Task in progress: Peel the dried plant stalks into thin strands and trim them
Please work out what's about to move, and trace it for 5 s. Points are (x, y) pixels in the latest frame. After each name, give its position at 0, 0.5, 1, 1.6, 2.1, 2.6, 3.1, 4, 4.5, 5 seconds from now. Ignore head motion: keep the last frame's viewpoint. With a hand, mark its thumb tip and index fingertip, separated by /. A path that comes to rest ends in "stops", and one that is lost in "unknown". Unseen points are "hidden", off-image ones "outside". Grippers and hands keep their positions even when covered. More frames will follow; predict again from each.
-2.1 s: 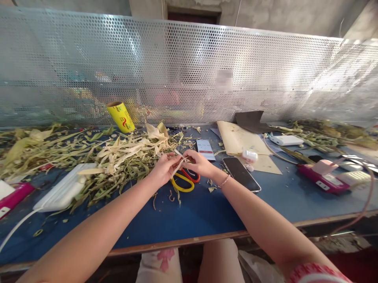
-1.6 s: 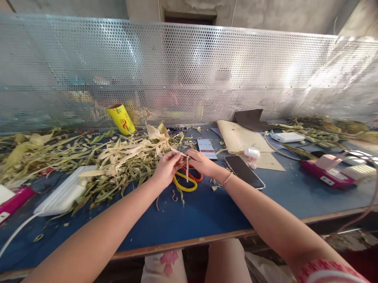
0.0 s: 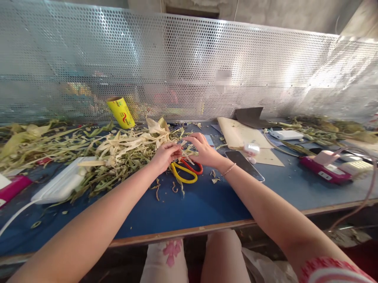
thin pale dried plant strand: (184, 153) (186, 148) (184, 149) (185, 146) (185, 149) (184, 147) (187, 148) (188, 154) (189, 156) (192, 154)
left hand: (183, 146)/(180, 148) (185, 149)/(183, 150) (187, 147)/(185, 151) (187, 147)/(185, 149) (190, 152)/(188, 152) unknown
right hand: (190, 154)/(182, 141) (185, 148)/(190, 152) (183, 151)/(186, 151) (186, 141)/(184, 143) (185, 146)/(185, 145) (184, 150)/(184, 148) (186, 142)/(184, 145) (190, 152)/(195, 153) stops

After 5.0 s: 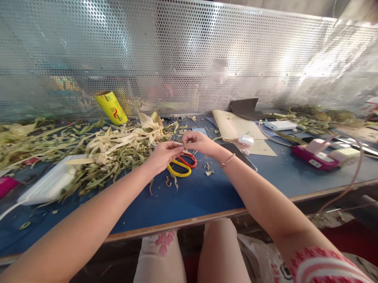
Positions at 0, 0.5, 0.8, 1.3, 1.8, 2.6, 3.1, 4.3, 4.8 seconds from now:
thin pale dried plant strand: (184, 149) (184, 150) (183, 145) (181, 144) (180, 143) (178, 141) (175, 142) (174, 142) (181, 143)
left hand: (186, 148)/(183, 147) (185, 149)/(183, 149) (183, 145)/(180, 145) (182, 144)/(178, 144) (181, 141)/(177, 144) (179, 140)/(176, 144) (174, 138)/(172, 145) (168, 136)/(168, 143) (178, 138)/(173, 146)
right hand: (184, 146)/(188, 147) (183, 150)/(188, 149) (185, 143)/(184, 138) (179, 138)/(178, 139) (178, 143)/(179, 139) (178, 135)/(179, 141) (178, 136)/(180, 141) (178, 135)/(181, 142) (187, 127)/(189, 135)

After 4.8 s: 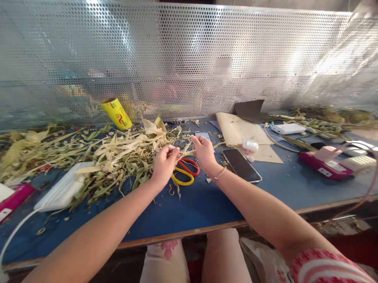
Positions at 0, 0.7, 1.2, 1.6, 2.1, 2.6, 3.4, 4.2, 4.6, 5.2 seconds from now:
thin pale dried plant strand: (184, 152) (183, 150) (180, 153) (179, 154) (176, 151) (178, 151) (178, 152) (178, 152) (177, 152) (180, 151)
right hand: (190, 135)/(192, 143) (191, 135)/(192, 143) (179, 149)/(184, 154) (180, 150)/(182, 153) (176, 150)/(180, 153) (179, 146)/(182, 149) (179, 149)/(184, 155) (178, 147)/(183, 152) (178, 146)/(183, 150) (180, 145)/(185, 150)

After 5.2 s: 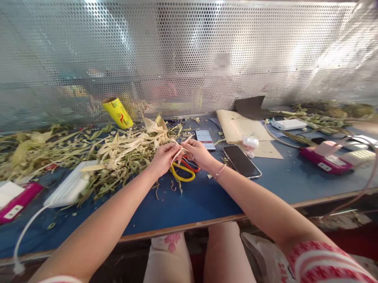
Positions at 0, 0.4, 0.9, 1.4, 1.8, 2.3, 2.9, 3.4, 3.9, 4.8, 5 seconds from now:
right hand: (181, 142)/(186, 148) (183, 139)/(186, 147) (191, 147)/(183, 141) (179, 156)/(176, 154) (178, 157)/(174, 156) (179, 150)/(178, 151) (182, 146)/(182, 148) (182, 146)/(183, 147) (181, 146)/(184, 146) (185, 148)/(184, 147) (183, 149)/(184, 152)

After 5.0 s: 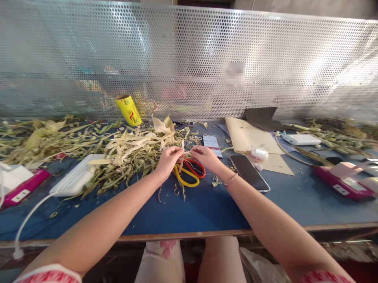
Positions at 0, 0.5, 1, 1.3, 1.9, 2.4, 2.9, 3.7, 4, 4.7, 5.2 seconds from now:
left hand: (185, 150)/(184, 154) (190, 153)/(186, 157) (191, 159)/(188, 160) (190, 159)/(188, 160) (191, 154)/(189, 157) (187, 149)/(186, 156) (188, 150)/(186, 158) (186, 150)/(185, 157) (185, 155)/(187, 154) (190, 156)/(187, 154) (191, 155)/(186, 151)
right hand: (190, 152)/(190, 155) (190, 149)/(190, 149) (187, 151)/(185, 154) (186, 153)/(186, 155) (188, 153)/(190, 154) (187, 152)/(189, 150) (188, 150)/(187, 143) (186, 152)/(188, 153) (188, 151)/(189, 151) (190, 149)/(192, 149) (191, 150)/(193, 150)

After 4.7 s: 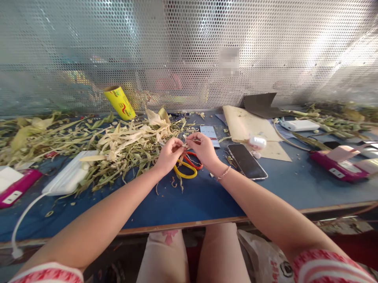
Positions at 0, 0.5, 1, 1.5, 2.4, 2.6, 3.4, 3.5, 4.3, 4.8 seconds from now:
left hand: (185, 148)/(183, 147) (186, 147)/(181, 144) (187, 146)/(182, 145) (189, 148)/(182, 147) (185, 151)/(181, 143) (187, 153)/(183, 145) (184, 141)/(182, 145) (183, 140)/(180, 144) (178, 136)/(173, 142) (183, 140)/(178, 145)
right hand: (186, 141)/(187, 141) (186, 142)/(188, 141) (184, 143)/(187, 142) (183, 144)/(186, 143) (188, 139)/(188, 137) (190, 138)/(190, 137) (187, 138)/(187, 137) (189, 136)/(189, 138) (185, 139)/(186, 144) (193, 131)/(195, 137)

